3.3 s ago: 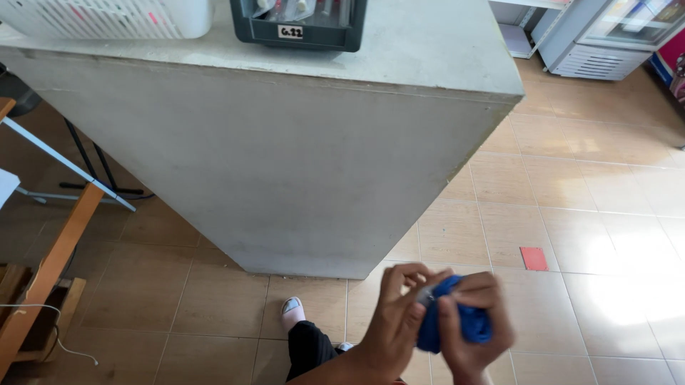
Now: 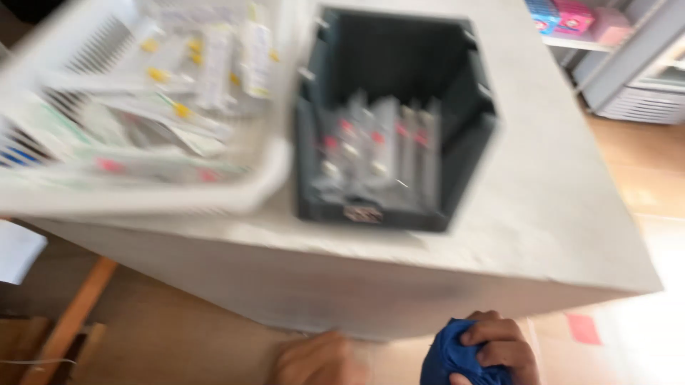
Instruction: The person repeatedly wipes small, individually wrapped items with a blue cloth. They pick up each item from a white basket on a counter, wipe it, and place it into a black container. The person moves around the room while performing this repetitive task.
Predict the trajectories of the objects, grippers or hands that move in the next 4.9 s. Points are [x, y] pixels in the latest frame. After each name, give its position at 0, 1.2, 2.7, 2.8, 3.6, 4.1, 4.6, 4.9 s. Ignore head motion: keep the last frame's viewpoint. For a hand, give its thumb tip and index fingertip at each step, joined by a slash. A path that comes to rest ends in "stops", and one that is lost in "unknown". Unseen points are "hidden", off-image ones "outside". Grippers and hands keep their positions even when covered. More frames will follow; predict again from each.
blue cloth: [458, 355] outside outside outside outside outside outside outside
left hand: [381, 371]/[381, 374] outside outside outside outside outside outside outside
right hand: [445, 366]/[480, 354] outside outside outside outside outside outside outside

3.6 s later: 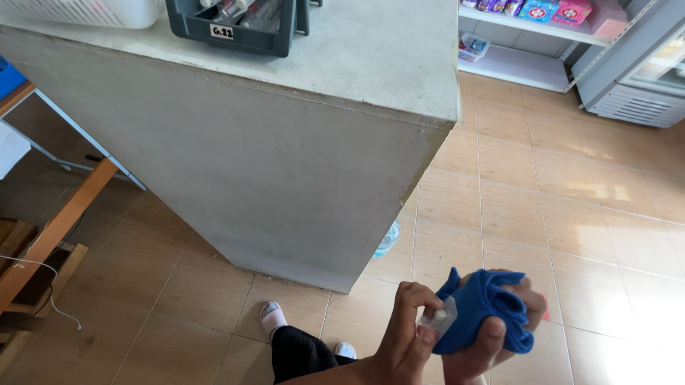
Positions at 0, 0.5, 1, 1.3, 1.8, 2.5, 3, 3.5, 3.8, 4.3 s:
blue cloth: [482, 311] [475, 311] [454, 322] [476, 298] [446, 292] [423, 274] [436, 269] [426, 290] [447, 282] [420, 294]
wrapped cannula with pink hub: [438, 321] [433, 315] [425, 301] [432, 313] [414, 292] [389, 280] [408, 275] [405, 268] [414, 283] [399, 257]
left hand: [428, 325]/[434, 301] [422, 316]/[428, 299] [422, 327]/[430, 307] [422, 320]/[427, 301] [404, 291]/[414, 273] [385, 260]/[403, 253] [393, 271]/[409, 243] [390, 284]/[400, 230] [420, 297]/[414, 248] [396, 267]/[408, 231]
right hand: [485, 319]/[494, 289] [478, 318]/[487, 291] [461, 329]/[472, 302] [476, 305]/[489, 283] [437, 291]/[456, 277] [418, 262]/[430, 251] [420, 262]/[436, 255] [414, 287]/[430, 279] [434, 276]/[449, 269] [419, 280]/[425, 265]

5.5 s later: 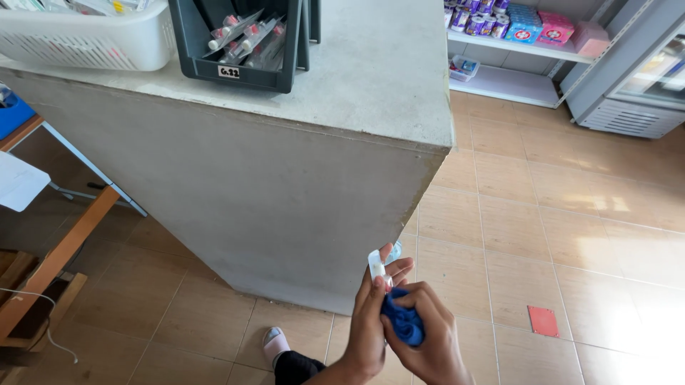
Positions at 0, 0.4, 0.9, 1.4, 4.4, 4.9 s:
blue cloth: [404, 318] [402, 325] [406, 343] [398, 337] hidden hidden
wrapped cannula with pink hub: [381, 275] [384, 280] [375, 282] [368, 284] hidden hidden
left hand: [375, 273]/[389, 247] [377, 280]/[389, 252] [364, 263]/[380, 241] [370, 269]/[376, 239] [94, 40]/[102, 46] unknown
right hand: [384, 318]/[398, 304] [397, 331]/[400, 313] [404, 353]/[403, 333] [397, 340]/[397, 325] unknown

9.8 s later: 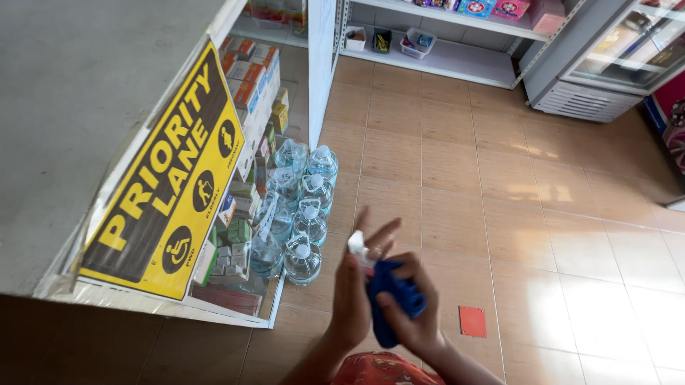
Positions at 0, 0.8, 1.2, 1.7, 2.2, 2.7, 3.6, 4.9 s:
blue cloth: [394, 299] [409, 320] outside outside outside outside outside outside
wrapped cannula with pink hub: [362, 255] [375, 313] [363, 342] outside outside outside outside outside
left hand: [357, 258]/[370, 212] [363, 312]/[377, 283] [353, 364]/[374, 322] outside outside outside outside outside
right hand: [391, 291]/[403, 272] [392, 315]/[408, 296] outside/[396, 364] outside outside outside outside outside

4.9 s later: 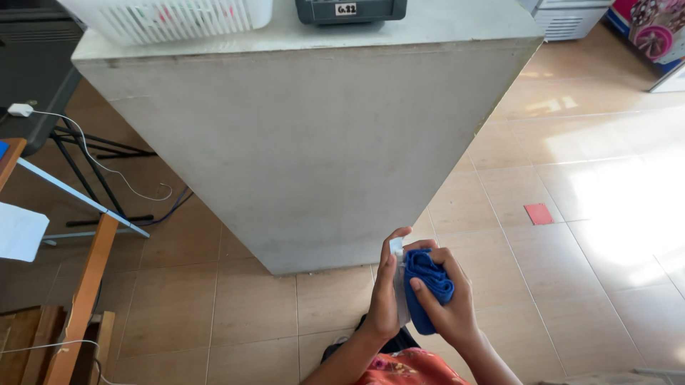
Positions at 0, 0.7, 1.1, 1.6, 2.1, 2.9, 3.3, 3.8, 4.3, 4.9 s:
blue cloth: [427, 287] [456, 278] [468, 259] [455, 254] [476, 260] [446, 270] [447, 264] [517, 226] [662, 199] outside
wrapped cannula with pink hub: [399, 280] [428, 253] [436, 267] [427, 259] [449, 254] [415, 269] [419, 261] [489, 233] [645, 178] outside
left hand: [388, 254]/[408, 230] [419, 229]/[431, 202] [421, 225]/[448, 206] [418, 221]/[437, 202] [449, 218]/[463, 199] [420, 237]/[436, 217] [428, 233]/[444, 213] [495, 204]/[513, 196] [659, 161]/[670, 162] outside
right hand: [415, 284]/[429, 265] [440, 276]/[453, 255] [451, 254]/[465, 239] [440, 251]/[455, 233] [461, 253]/[474, 240] [431, 261]/[444, 248] [438, 254]/[453, 238] [506, 218]/[522, 210] [649, 191]/[672, 186] outside

